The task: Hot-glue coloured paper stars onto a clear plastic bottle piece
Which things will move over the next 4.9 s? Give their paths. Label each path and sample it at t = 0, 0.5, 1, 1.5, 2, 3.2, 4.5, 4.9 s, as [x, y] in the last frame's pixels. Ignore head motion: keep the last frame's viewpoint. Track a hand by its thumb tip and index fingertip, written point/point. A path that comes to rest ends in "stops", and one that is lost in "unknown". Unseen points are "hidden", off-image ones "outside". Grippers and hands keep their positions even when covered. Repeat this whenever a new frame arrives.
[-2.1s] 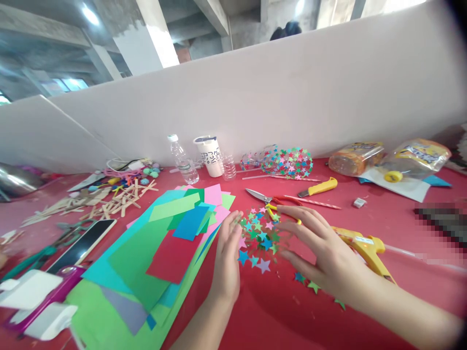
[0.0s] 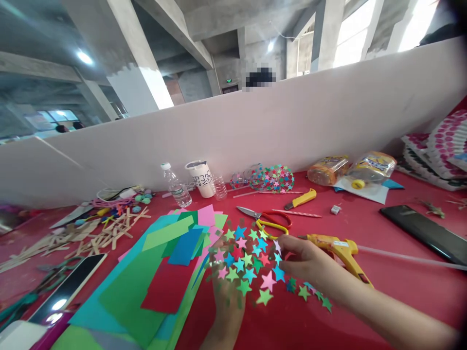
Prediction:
star-covered clear plastic bottle piece: [247, 262] [250, 264] [255, 256] [246, 251] stops
right hand: [281, 268]/[280, 267] [278, 269]/[271, 266] [288, 255]/[272, 231] [283, 261]/[270, 241] [308, 259]/[302, 261] [302, 290]/[300, 292] [304, 292]/[299, 300] [304, 288]/[308, 297]

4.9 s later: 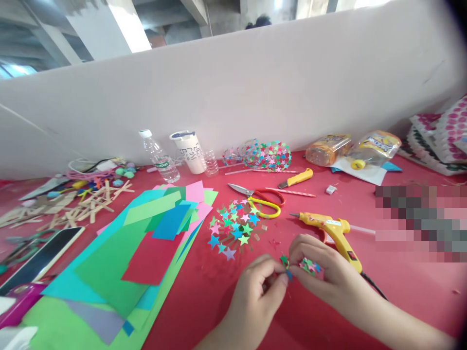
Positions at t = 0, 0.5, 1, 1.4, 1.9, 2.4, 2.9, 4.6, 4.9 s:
yellow hot glue gun: [331, 227] [336, 232] [342, 237] [347, 241] [330, 263] [328, 262] [328, 262] [334, 227] [328, 230]
small blue paper star: [289, 275] [280, 264] [280, 268] [272, 263] [270, 257] [269, 257] [270, 257] [278, 264] [279, 267]
left hand: [286, 275]/[288, 290] [277, 266]/[275, 276] [277, 268]/[275, 278] [271, 263]/[270, 273] [269, 259]/[267, 271] [269, 260]/[268, 271] [269, 260]/[267, 270] [277, 264]/[277, 272] [276, 267]/[278, 275]

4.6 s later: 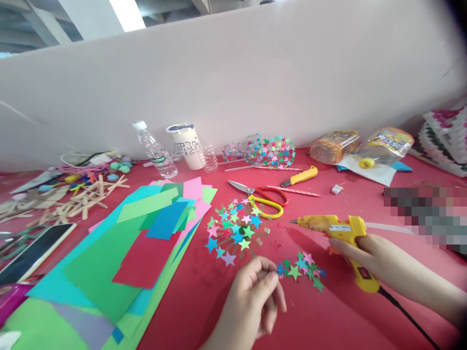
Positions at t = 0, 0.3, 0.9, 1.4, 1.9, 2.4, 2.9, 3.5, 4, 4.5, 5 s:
small blue paper star: [280, 270] [281, 273] [277, 283] [251, 268] [242, 263] stops
left hand: [279, 270]/[279, 278] [279, 274]/[280, 282] [274, 283]/[276, 288] [227, 264]/[237, 249] [223, 264]/[237, 251] [225, 268]/[240, 253] [224, 266]/[242, 253] [228, 269]/[242, 256] [227, 269]/[240, 261] [226, 264]/[239, 259] [226, 261]/[237, 258]
right hand: [341, 250]/[332, 248] [337, 243]/[352, 257] [282, 272]/[283, 278] [259, 265]/[258, 272] [254, 261]/[249, 266] [252, 260]/[249, 267] [254, 256]/[250, 265] [254, 257]/[249, 262] [254, 255]/[246, 259] [256, 251]/[244, 256] [257, 252]/[246, 258]

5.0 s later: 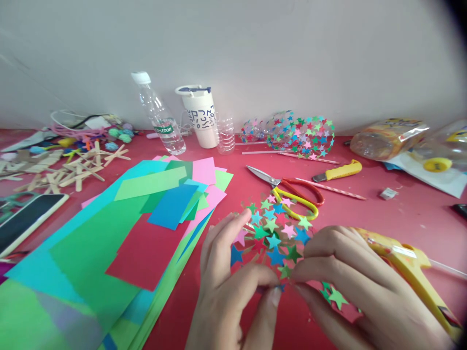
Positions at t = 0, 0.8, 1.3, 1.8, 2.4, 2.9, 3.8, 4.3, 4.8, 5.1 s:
star-covered clear plastic bottle piece: [271, 242] [267, 235] [256, 226] [251, 229] [248, 231] [257, 236] stops
small blue paper star: [281, 288] hidden hidden hidden [270, 262] [288, 263] stops
small light green paper star: hidden hidden hidden [194, 214] [181, 229] [222, 251] hidden hidden hidden hidden
left hand: [258, 279]/[278, 282] [244, 274]/[260, 259] [218, 238]/[214, 235] [208, 226]/[201, 236] [178, 253]/[186, 291] [215, 259]/[217, 272] unknown
right hand: [310, 278]/[295, 287] [320, 279]/[307, 291] [307, 262]/[293, 230] [306, 240]/[264, 230] [279, 239]/[255, 224] [285, 244]/[264, 225] [315, 234]/[314, 240] [312, 239]/[308, 242] [367, 268]/[361, 277] [381, 315]/[374, 328]

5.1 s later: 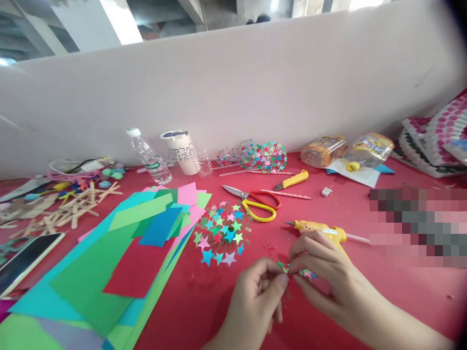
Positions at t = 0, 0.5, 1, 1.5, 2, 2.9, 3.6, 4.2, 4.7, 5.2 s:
yellow hot glue gun: [326, 234] [326, 234] [326, 236] [325, 221] [330, 258] [326, 262] [325, 263] [326, 265] [332, 231] [317, 228]
small red paper star: hidden [288, 277] [272, 264] [275, 261] [271, 256] [268, 256] [267, 256] [267, 255] [276, 263] [279, 272]
left hand: [286, 272]/[286, 286] [289, 280]/[291, 290] [274, 266]/[273, 280] [278, 266]/[278, 278] [275, 260]/[271, 275] [273, 260]/[269, 274] [272, 258]/[268, 272] [270, 260]/[268, 275] [281, 266]/[280, 276] [293, 288]/[293, 296]
right hand: [298, 272]/[291, 280] [292, 276]/[292, 287] [325, 246]/[352, 259] [328, 247]/[326, 246] [316, 269]/[309, 268] [310, 273]/[301, 268] [308, 275]/[301, 272] [310, 277]/[303, 277] [322, 245]/[326, 259] [325, 236]/[338, 249]

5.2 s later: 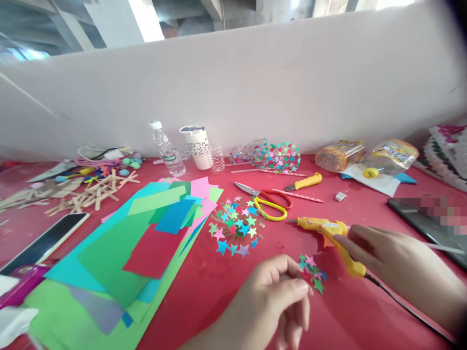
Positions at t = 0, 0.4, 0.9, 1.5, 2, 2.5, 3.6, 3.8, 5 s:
yellow hot glue gun: [328, 230] [319, 223] stops
small red paper star: [292, 268] [296, 277] [288, 244] [268, 249] [257, 252] [254, 251] [255, 247] [255, 248] hidden
left hand: [307, 283]/[306, 290] [297, 286]/[295, 293] [257, 248]/[258, 240] [238, 247]/[250, 241] [241, 247]/[250, 237] [237, 249]/[252, 245] [239, 248]/[254, 245] [240, 249]/[252, 248] [238, 246]/[247, 248]
right hand: [339, 239]/[351, 253] [311, 281]/[304, 283] [299, 244]/[301, 251] [277, 244]/[277, 255] [267, 248]/[264, 258] [265, 251]/[260, 257] [263, 247]/[256, 249] [265, 247]/[257, 251] [266, 239]/[260, 246]

